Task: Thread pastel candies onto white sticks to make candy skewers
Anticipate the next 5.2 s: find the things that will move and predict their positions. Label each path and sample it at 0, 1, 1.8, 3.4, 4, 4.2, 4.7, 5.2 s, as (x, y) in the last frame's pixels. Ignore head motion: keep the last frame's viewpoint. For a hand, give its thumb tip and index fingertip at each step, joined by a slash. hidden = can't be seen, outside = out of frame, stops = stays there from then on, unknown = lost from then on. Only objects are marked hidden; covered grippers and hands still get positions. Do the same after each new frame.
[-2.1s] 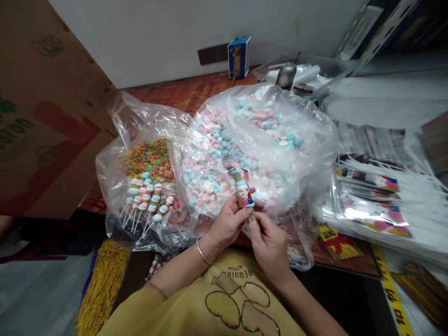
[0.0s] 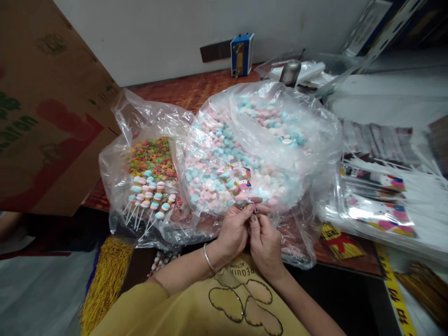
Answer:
candy skewer in printed wrapper: (237, 191) (240, 188) (274, 215) hidden (261, 202) (254, 200) (244, 195) (266, 207)
gold twist tie: hidden hidden hidden hidden (350, 259) (274, 221) (272, 227) (264, 226)
left hand: (256, 204)/(259, 202) (254, 207)/(256, 207) (273, 235)/(266, 237) unknown
right hand: (252, 217)/(246, 217) (253, 212)/(252, 219) (297, 243)/(287, 236) (300, 219)/(291, 218) (341, 263)/(337, 253) (289, 231)/(280, 228) (291, 226)/(282, 219) (274, 232)/(267, 221)

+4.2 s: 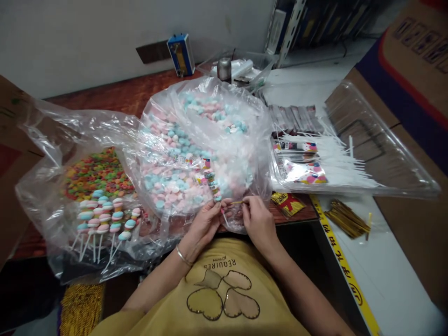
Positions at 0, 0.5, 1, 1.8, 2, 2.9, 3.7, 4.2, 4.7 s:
candy skewer in printed wrapper: (215, 189) (204, 187) (225, 192) (234, 188) (234, 186) (221, 176) (234, 231) (203, 201) (203, 194)
gold twist tie: (237, 203) (237, 209) (228, 210) (216, 199) (219, 193) (218, 193) (211, 214) (203, 235) hidden
left hand: (223, 204)/(223, 206) (214, 206)/(216, 209) (229, 212)/(230, 214) (216, 202)/(219, 208) (213, 201)/(218, 198) (218, 194)/(215, 196) (214, 216)/(215, 209) (187, 196)/(207, 199) (194, 217)/(201, 189)
right hand: (248, 207)/(242, 207) (251, 202)/(243, 199) (237, 212)/(230, 204) (221, 208)/(219, 214) (219, 200)/(222, 211) (222, 195)/(219, 198) (218, 209)/(224, 214) (212, 223)/(207, 229) (198, 210)/(203, 215)

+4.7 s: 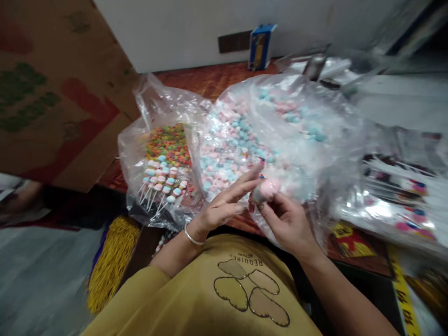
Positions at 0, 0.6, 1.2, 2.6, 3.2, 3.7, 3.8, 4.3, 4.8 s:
candy skewer in printed wrapper: (265, 191) (148, 248) hidden hidden hidden hidden hidden hidden hidden
clear printed candy wrapper: (249, 173) (249, 173) (252, 177) (235, 201) (233, 199) (235, 198) (237, 199) (230, 196) (164, 210)
left hand: (258, 210)/(270, 185) (138, 256)/(134, 243) (249, 199)/(252, 195) unknown
right hand: (256, 204)/(258, 211) (248, 190)/(244, 190) (255, 179)/(260, 171) (258, 205)/(259, 219) (246, 210)/(241, 205) (249, 209)/(240, 208) (251, 208)/(241, 208) (251, 213)/(243, 199) (206, 204)/(199, 200)

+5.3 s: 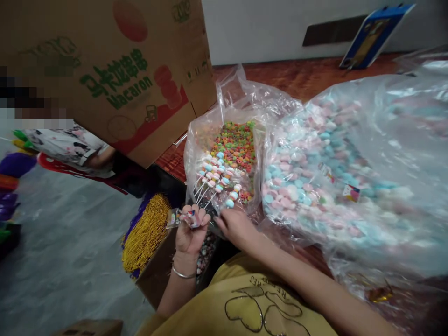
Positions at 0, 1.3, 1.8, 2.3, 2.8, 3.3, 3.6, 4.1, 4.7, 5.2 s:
clear printed candy wrapper: (186, 218) (251, 196) (255, 199) (262, 203) (270, 209) (284, 202) (290, 201) (297, 198) (298, 195) (308, 199)
pastel candy skewer: (232, 197) hidden (303, 229) (305, 238) (304, 239) (305, 227) (307, 223) (313, 219) (320, 221) (329, 222)
left hand: (185, 217)/(188, 219) (256, 196)/(248, 199) (261, 201)/(252, 204) (266, 204)/(259, 206) (280, 206)/(273, 204) (292, 194)/(287, 188) (295, 194)/(290, 183) (303, 193)/(303, 193) (308, 181)/(305, 182) (312, 183)/(321, 195)

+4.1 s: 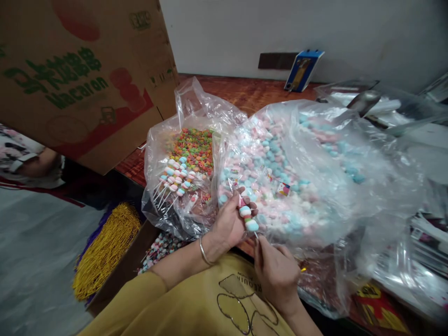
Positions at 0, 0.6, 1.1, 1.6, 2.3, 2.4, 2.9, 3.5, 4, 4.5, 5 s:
clear printed candy wrapper: (239, 196) (240, 194) (246, 196) (249, 197) (245, 198) (247, 198) (248, 199) (257, 198) (255, 199) (255, 196) (255, 191)
pastel candy skewer: (246, 212) (251, 213) (253, 212) (254, 214) (254, 210) (254, 211) (254, 211) (261, 209) (258, 209) (259, 208) (257, 201)
left hand: (242, 191)/(244, 191) (245, 181)/(246, 182) (247, 183)/(256, 192) (253, 187)/(257, 200) (247, 182)/(252, 187) (249, 183)/(251, 189) (247, 183)/(254, 191) (254, 185)/(260, 191) (270, 196)/(266, 196) (263, 190)/(264, 190) (265, 194)/(269, 199)
right hand: (256, 244)/(253, 238) (265, 246)/(261, 240) (271, 239)/(260, 248) (268, 245)/(264, 239) (271, 234)/(264, 242) (270, 236)/(265, 240) (270, 235)/(262, 244) (272, 237)/(264, 240) (268, 237)/(268, 231) (272, 241)/(267, 238) (269, 238)/(265, 231)

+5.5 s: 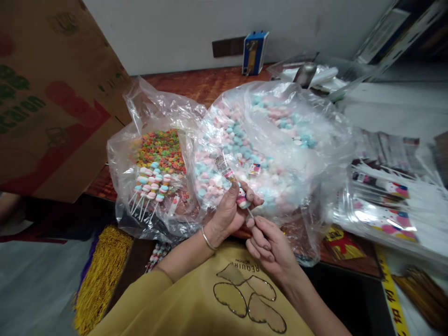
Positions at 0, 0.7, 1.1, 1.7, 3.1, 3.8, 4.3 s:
clear printed candy wrapper: (232, 180) (221, 185) (226, 184) (225, 186) (232, 181) (228, 188) (238, 184)
pastel candy skewer: (237, 190) (226, 190) (231, 191) (230, 192) (236, 190) (231, 192) (240, 187)
left hand: (237, 180)/(245, 190) (224, 174)/(229, 182) (229, 178)/(236, 183) (227, 172)/(229, 183) (241, 184)/(244, 185) (232, 176)/(236, 175) (240, 182)/(243, 185)
right hand: (255, 217)/(248, 226) (240, 216)/(235, 221) (250, 212)/(246, 222) (248, 220)/(244, 227) (252, 219)/(244, 213) (252, 215)/(244, 223) (253, 212)/(248, 216)

